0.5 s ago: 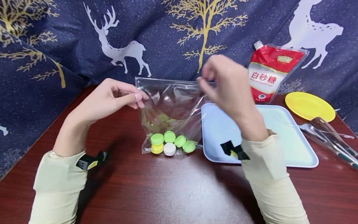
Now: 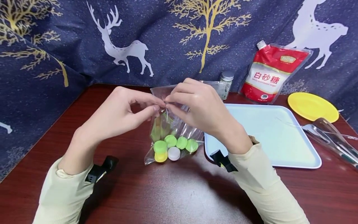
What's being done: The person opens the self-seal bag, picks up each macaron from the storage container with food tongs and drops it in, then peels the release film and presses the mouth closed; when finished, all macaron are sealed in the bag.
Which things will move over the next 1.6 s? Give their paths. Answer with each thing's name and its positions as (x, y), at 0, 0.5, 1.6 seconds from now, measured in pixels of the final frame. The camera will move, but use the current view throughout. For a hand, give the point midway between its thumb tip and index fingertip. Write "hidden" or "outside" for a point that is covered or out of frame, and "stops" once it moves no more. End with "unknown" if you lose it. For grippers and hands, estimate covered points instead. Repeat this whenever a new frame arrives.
clear plastic bag with macarons: (178, 124) (178, 126) (173, 115)
left hand: (158, 108) (161, 111) (145, 153)
right hand: (165, 103) (164, 106) (199, 143)

